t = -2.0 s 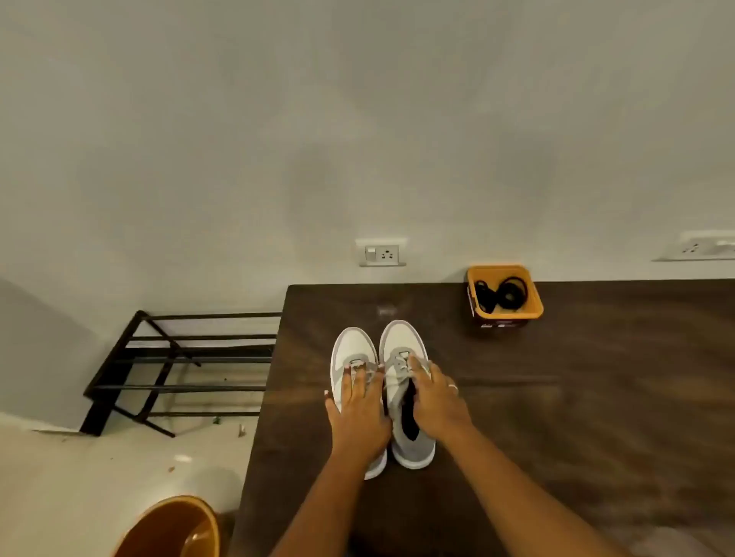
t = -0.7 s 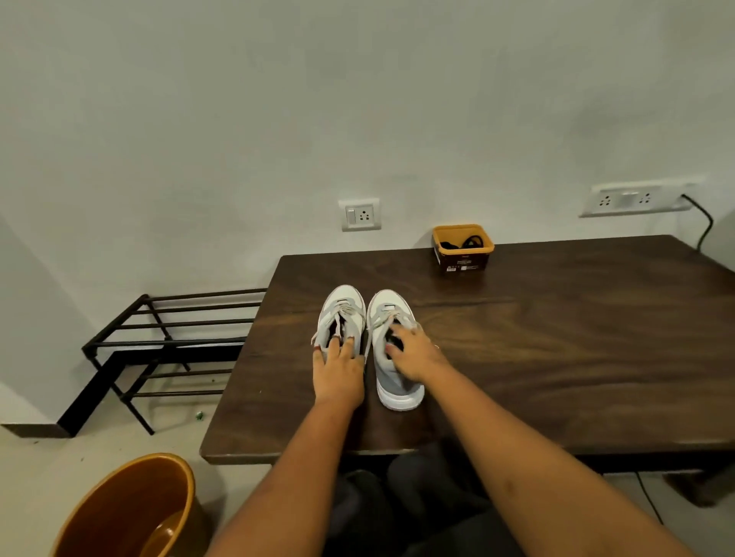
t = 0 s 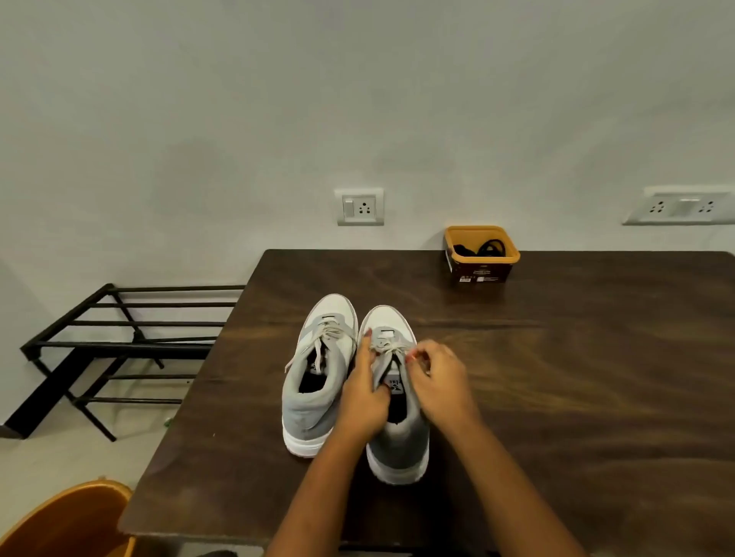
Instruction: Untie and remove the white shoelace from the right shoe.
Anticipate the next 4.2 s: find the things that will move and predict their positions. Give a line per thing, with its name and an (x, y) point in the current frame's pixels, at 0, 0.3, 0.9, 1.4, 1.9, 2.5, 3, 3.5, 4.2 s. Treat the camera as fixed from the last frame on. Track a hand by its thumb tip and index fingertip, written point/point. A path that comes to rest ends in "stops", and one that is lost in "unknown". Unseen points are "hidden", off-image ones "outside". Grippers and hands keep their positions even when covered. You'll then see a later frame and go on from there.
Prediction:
white shoelace: (393, 347) (384, 350) (393, 342) (397, 333) (401, 344) (432, 331) (403, 342) (402, 351) (397, 359)
left hand: (381, 384)/(371, 328) (382, 364)/(348, 311) (381, 357)/(360, 306) (382, 357)/(356, 308) (389, 359)/(360, 310) (383, 358)/(382, 311) (386, 358)/(376, 302) (396, 345)/(379, 312) (386, 323)/(394, 342)
right hand: (408, 356)/(405, 360) (382, 346)/(377, 344) (393, 330)/(384, 332) (375, 342)/(378, 338) (390, 309)/(382, 310) (524, 259)/(517, 259) (395, 359)/(399, 323) (418, 306)/(405, 315) (403, 368)/(395, 345)

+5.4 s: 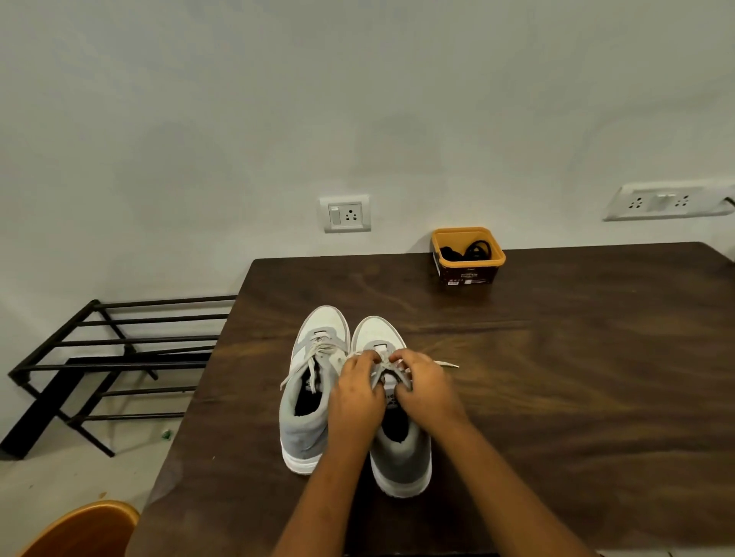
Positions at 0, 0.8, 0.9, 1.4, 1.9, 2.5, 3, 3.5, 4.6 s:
white shoelace: (388, 366) (377, 361) (370, 357) (377, 369) (391, 366) (417, 356) (394, 363) (388, 368) (403, 362)
left hand: (375, 373)/(378, 351) (356, 355)/(357, 354) (338, 334)/(336, 337) (388, 395)/(373, 383) (374, 377)/(371, 368) (371, 377)/(370, 370) (376, 376)/(374, 363) (372, 378)/(364, 347) (388, 349)/(388, 360)
right hand: (400, 383)/(389, 357) (420, 372)/(405, 365) (421, 372)/(406, 364) (398, 372)/(396, 354) (415, 379)/(417, 362) (507, 305)/(470, 316) (395, 373)/(394, 348) (401, 372)/(386, 366) (412, 375)/(394, 349)

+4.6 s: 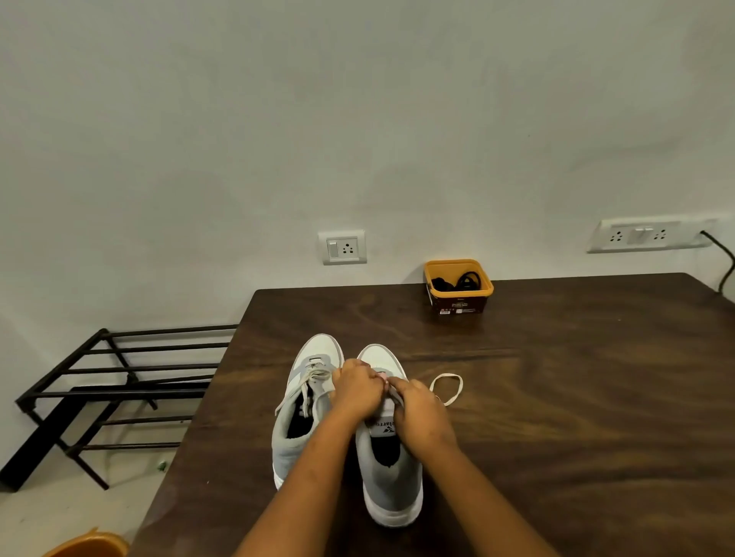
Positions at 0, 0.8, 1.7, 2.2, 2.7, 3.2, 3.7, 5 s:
white shoelace: (392, 388) (382, 375) (442, 388) (371, 384) (385, 395) (370, 389) (375, 396) (388, 395)
left hand: (377, 375)/(377, 386) (362, 353)/(377, 361) (379, 389)/(384, 387) (322, 330)/(327, 336) (385, 402)/(389, 374) (348, 355)/(358, 358) (329, 356)/(343, 364) (393, 399)/(397, 401)
right hand: (399, 400)/(383, 375) (403, 401)/(390, 375) (400, 412)/(395, 385) (408, 402)/(396, 380) (404, 405)/(391, 384) (408, 404)/(394, 382) (408, 406)/(394, 383) (398, 405)/(397, 400)

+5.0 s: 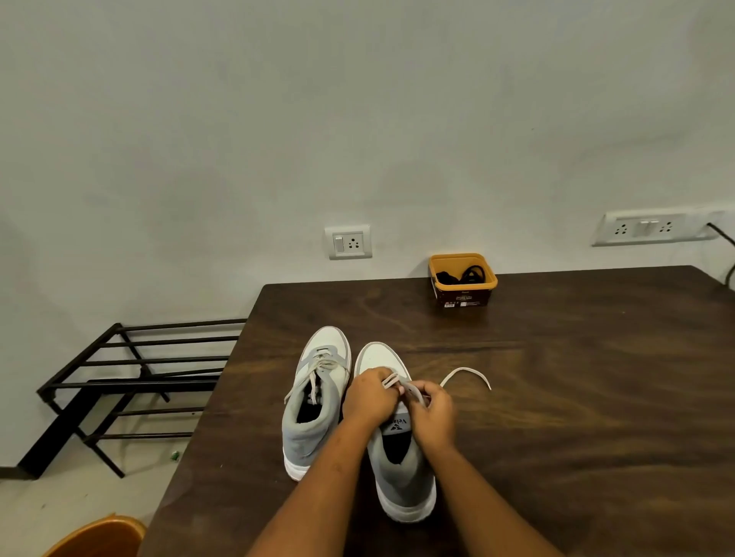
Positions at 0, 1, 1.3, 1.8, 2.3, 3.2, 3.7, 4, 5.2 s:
white shoelace: (394, 382) (389, 383) (402, 380) (391, 376) (371, 368) (363, 476) (352, 406) (377, 388) (379, 380)
left hand: (398, 386)/(402, 388) (381, 391)/(378, 366) (387, 376)/(390, 366) (381, 383)/(392, 380) (351, 335)/(336, 317) (392, 375)/(391, 377) (339, 335)/(343, 347) (361, 373)/(351, 351) (380, 390)/(382, 380)
right hand: (403, 392)/(402, 388) (404, 389)/(393, 373) (411, 383)/(407, 378) (409, 387)/(402, 381) (412, 384)/(408, 377) (411, 385)/(402, 379) (412, 390)/(405, 375) (393, 383)/(395, 379) (394, 368)/(397, 385)

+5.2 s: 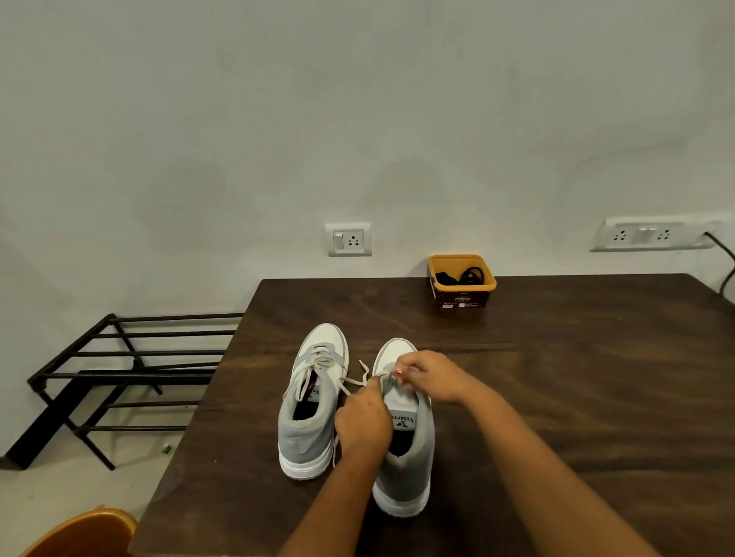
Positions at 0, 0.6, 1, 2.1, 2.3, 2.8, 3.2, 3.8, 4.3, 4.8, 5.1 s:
white shoelace: (377, 379) (379, 380) (415, 380) (397, 378) (407, 377) (430, 350) (384, 358) (370, 386) (356, 391) (396, 373) (401, 373)
left hand: (377, 390)/(379, 379) (375, 390)/(378, 379) (378, 390)/(378, 375) (378, 391)/(379, 370) (372, 388)/(374, 371) (388, 396)/(399, 373) (409, 371)/(408, 355) (329, 369)/(315, 362) (417, 384)/(401, 371) (408, 382)/(397, 378) (411, 381)/(399, 375)
right hand: (393, 368)/(396, 385) (397, 384)/(395, 379) (433, 338)/(425, 347) (407, 364)/(403, 376) (424, 345)/(417, 359) (454, 284)/(440, 288) (376, 339)/(370, 344) (423, 381)/(404, 378) (406, 381)/(407, 379) (414, 375)/(417, 382) (421, 370)/(417, 369)

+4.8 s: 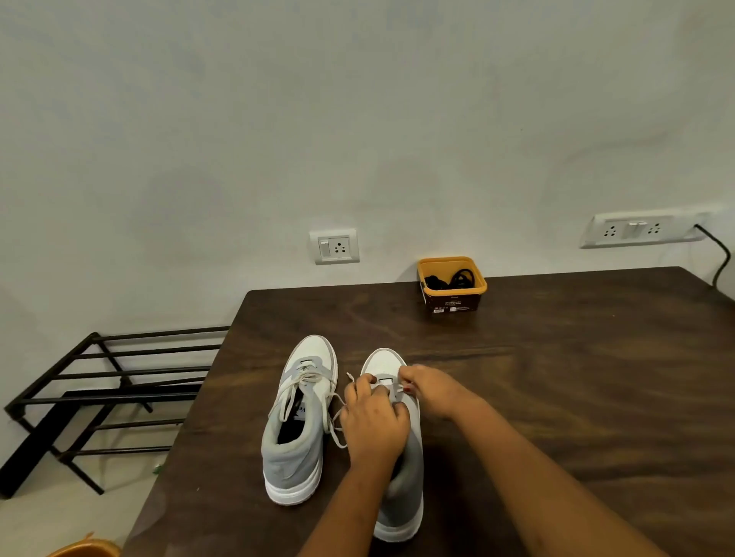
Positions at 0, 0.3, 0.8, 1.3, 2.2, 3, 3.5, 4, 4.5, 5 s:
white shoelace: (385, 386) (390, 385) (412, 379) (398, 386) (420, 377) (429, 379) (429, 406) (421, 394) (434, 390) (429, 412)
left hand: (397, 396)/(386, 392) (400, 395)/(388, 389) (399, 397)/(388, 387) (398, 400)/(387, 384) (399, 401)/(388, 387) (397, 397)/(381, 377) (396, 397)/(380, 377) (370, 390)/(367, 375) (359, 400)/(358, 373) (367, 395)/(367, 376)
right hand: (403, 387)/(407, 395) (411, 382)/(407, 381) (439, 367)/(431, 368) (403, 382)/(401, 379) (449, 357)/(439, 356) (440, 358)/(433, 366) (415, 410)/(419, 412) (410, 390)/(406, 378) (450, 349)/(443, 349) (407, 390)/(408, 388)

